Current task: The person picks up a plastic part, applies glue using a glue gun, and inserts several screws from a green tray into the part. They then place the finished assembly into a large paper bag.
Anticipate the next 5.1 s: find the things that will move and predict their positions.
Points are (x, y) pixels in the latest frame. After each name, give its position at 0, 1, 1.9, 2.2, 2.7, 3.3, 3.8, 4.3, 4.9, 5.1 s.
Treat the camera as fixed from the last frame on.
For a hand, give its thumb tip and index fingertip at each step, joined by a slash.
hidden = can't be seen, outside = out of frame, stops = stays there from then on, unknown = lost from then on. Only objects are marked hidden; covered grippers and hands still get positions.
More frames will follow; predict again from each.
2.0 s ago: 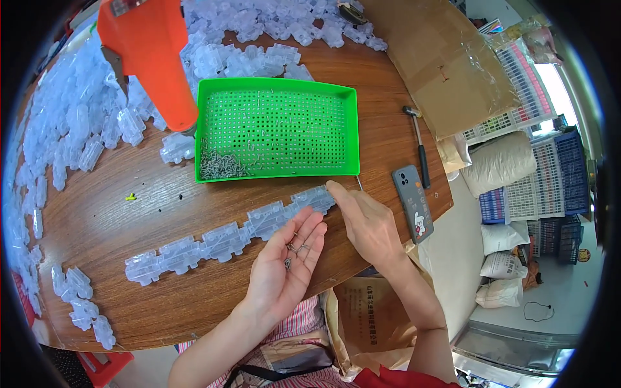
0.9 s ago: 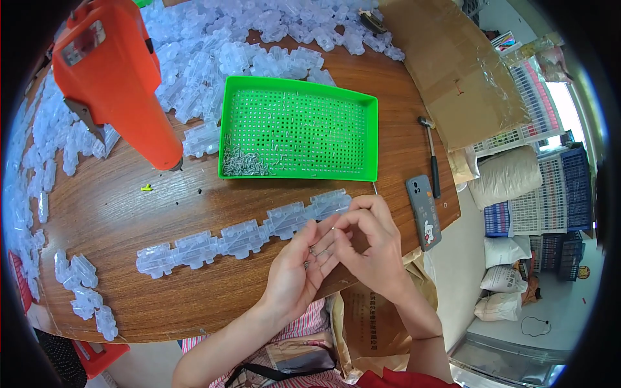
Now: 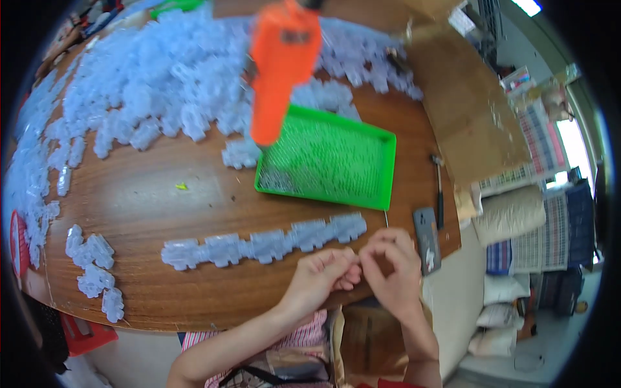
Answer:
small metal screw: (357, 256) (358, 234) hidden hidden hidden hidden hidden hidden hidden hidden
small metal screw: hidden hidden hidden (346, 254) (343, 260) (344, 233) hidden hidden hidden hidden
small metal screw: hidden hidden hidden hidden hidden hidden hidden (319, 275) (341, 268) (339, 270)
left hand: (345, 251)/(356, 261) (311, 258)/(332, 256) (305, 249)/(337, 250) (323, 257)/(341, 257) (336, 262)/(343, 265) (331, 260)/(347, 266) (301, 243)/(342, 248) (306, 247)/(339, 244) (330, 263)/(348, 268) (330, 262)/(345, 273)
right hand: (364, 256)/(369, 254) (362, 244)/(361, 235) (338, 282)/(337, 273) (355, 252)/(355, 249) (348, 264)/(350, 258) (350, 239)/(348, 232) (342, 277)/(340, 269) (330, 283)/(331, 276) (342, 274)/(346, 267) (343, 275)/(346, 269)

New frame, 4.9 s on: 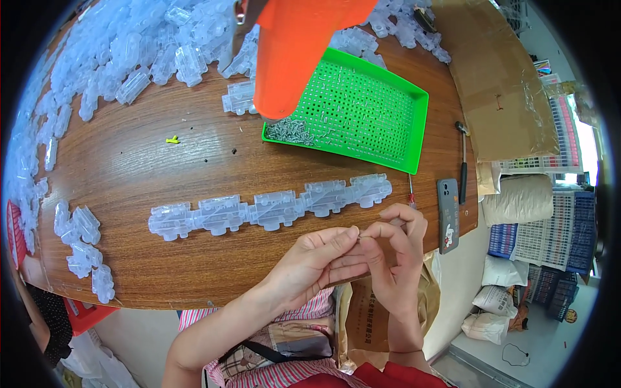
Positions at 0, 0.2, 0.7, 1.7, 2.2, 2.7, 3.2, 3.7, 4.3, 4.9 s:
small metal screw: (359, 236) (357, 238) (363, 242) (353, 198) (354, 198) hidden hidden hidden hidden hidden
small metal screw: hidden hidden hidden hidden hidden hidden hidden hidden (318, 247) (348, 240)
left hand: (347, 229)/(367, 237) (347, 228)/(363, 241) (353, 235)/(363, 249) (326, 220)/(348, 246) (319, 218)/(343, 243) (318, 222)/(341, 246) (321, 224)/(345, 249) (297, 208)/(350, 219) (299, 206)/(347, 209) (338, 235)/(349, 242)
right hand: (361, 243)/(366, 235) (362, 244)/(365, 237) (362, 252)/(368, 242) (358, 204)/(362, 196) (358, 202)/(362, 195) (366, 201)/(362, 190) (366, 204)/(360, 190) (356, 242)/(356, 231) (327, 258)/(330, 246) (355, 246)/(358, 241)

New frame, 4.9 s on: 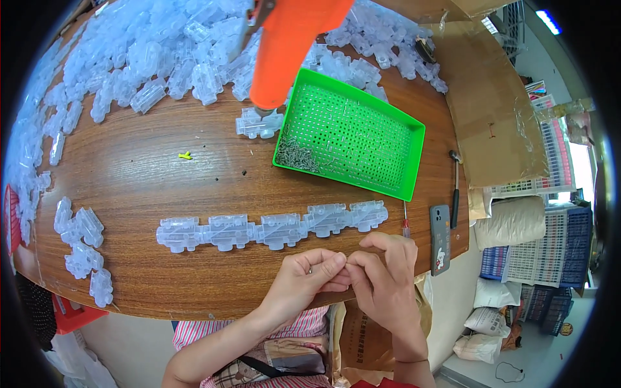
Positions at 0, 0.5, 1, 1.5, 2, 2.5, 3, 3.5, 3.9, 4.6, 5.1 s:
small metal screw: (346, 260) (340, 256) (343, 228) (340, 227) hidden hidden hidden hidden hidden hidden hidden
left hand: (337, 255)/(347, 262) (332, 249)/(344, 258) (320, 244)/(340, 257) (310, 249)/(332, 253) (300, 234)/(341, 247) (305, 235)/(347, 243) (320, 246)/(343, 254) (298, 243)/(331, 254) (294, 242)/(332, 253) (299, 243)/(338, 259) (285, 247)/(315, 254)
right hand: (353, 266)/(356, 261) (347, 264)/(350, 247) (347, 235)/(350, 229) (343, 232)/(345, 225) (346, 255)/(347, 247) (325, 273)/(327, 265) (339, 260)/(340, 252) (327, 223)/(328, 217) (334, 227)/(331, 219) (318, 267)/(317, 261) (315, 236)/(318, 227)

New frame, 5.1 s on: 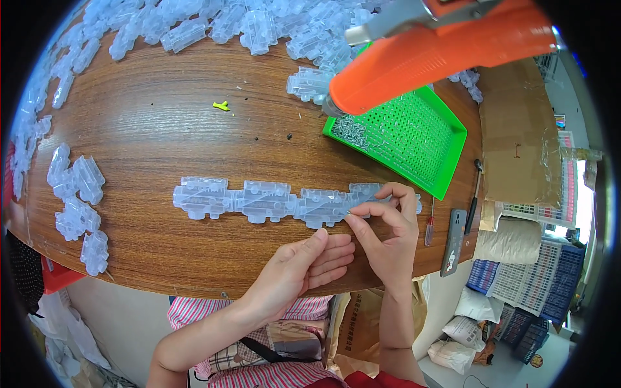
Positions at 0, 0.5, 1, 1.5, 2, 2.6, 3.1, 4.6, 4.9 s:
small metal screw: hidden hidden hidden (321, 258) (346, 250) (337, 222) (334, 223) hidden hidden
left hand: (320, 228)/(345, 239) (321, 226)/(355, 238) (307, 213)/(359, 231) (309, 218)/(354, 229) (335, 246)/(346, 250) (306, 234)/(331, 253) (299, 229)/(329, 251) (287, 230)/(325, 241) (288, 231)/(326, 241)
right hand: (350, 219)/(357, 211) (365, 229)/(371, 219) (337, 270)/(336, 261) (333, 270)/(336, 264) (351, 254)/(355, 247) (342, 225)/(345, 219) (342, 224)/(345, 219) (319, 218)/(321, 209) (323, 219)/(324, 209)

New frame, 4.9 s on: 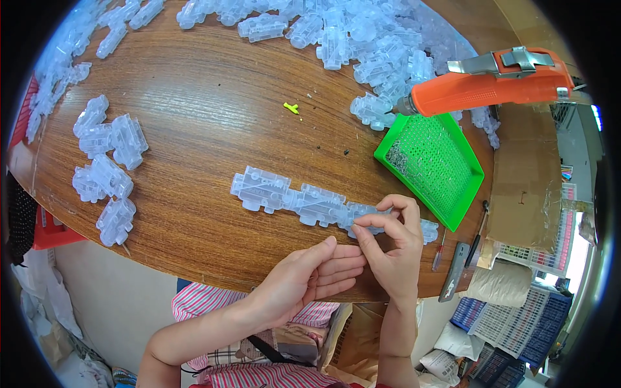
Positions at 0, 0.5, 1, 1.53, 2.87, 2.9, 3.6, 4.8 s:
handful of small metal screws: hidden (308, 280) (317, 284) hidden (309, 281) (309, 281) (294, 285) (297, 282)
left hand: (330, 236)/(355, 251) (324, 227)/(357, 248) (317, 210)/(368, 243) (331, 234)/(354, 247) (307, 205)/(368, 235) (306, 206)/(367, 234) (302, 221)/(347, 233) (292, 205)/(359, 236)
right hand: (358, 230)/(362, 221) (369, 231)/(370, 219) (335, 285)/(333, 275) (355, 226)/(360, 221) (325, 284)/(322, 275) (325, 286)/(320, 277) (333, 232)/(337, 224) (314, 293)/(308, 281)

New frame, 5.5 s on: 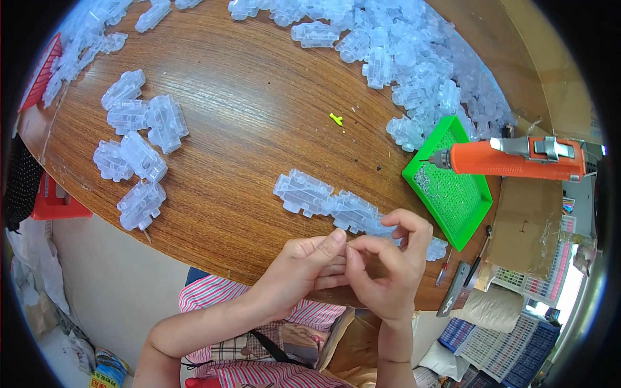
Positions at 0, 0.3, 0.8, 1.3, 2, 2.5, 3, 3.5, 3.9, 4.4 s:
handful of small metal screws: hidden hidden hidden (310, 275) hidden hidden hidden hidden hidden (292, 273)
small metal screw: (346, 243) (347, 209) (344, 206) hidden hidden hidden hidden hidden hidden hidden
small metal screw: hidden hidden hidden hidden hidden (354, 236) (339, 238) (339, 204) hidden hidden
left hand: (341, 230)/(361, 251) (323, 226)/(348, 240) (322, 228)/(346, 241) (310, 201)/(372, 236) (340, 222)/(365, 236) (345, 235)/(363, 241) (329, 236)/(347, 243) (294, 221)/(324, 235) (284, 210)/(324, 227) (281, 192)/(353, 228)
right hand: (355, 250)/(359, 243) (350, 217)/(355, 210) (353, 218)/(353, 209) (329, 282)/(326, 269) (349, 257)/(352, 250) (361, 240)/(361, 234) (348, 247)/(350, 238) (343, 210)/(346, 203) (348, 215)/(347, 206) (324, 260)/(328, 251)

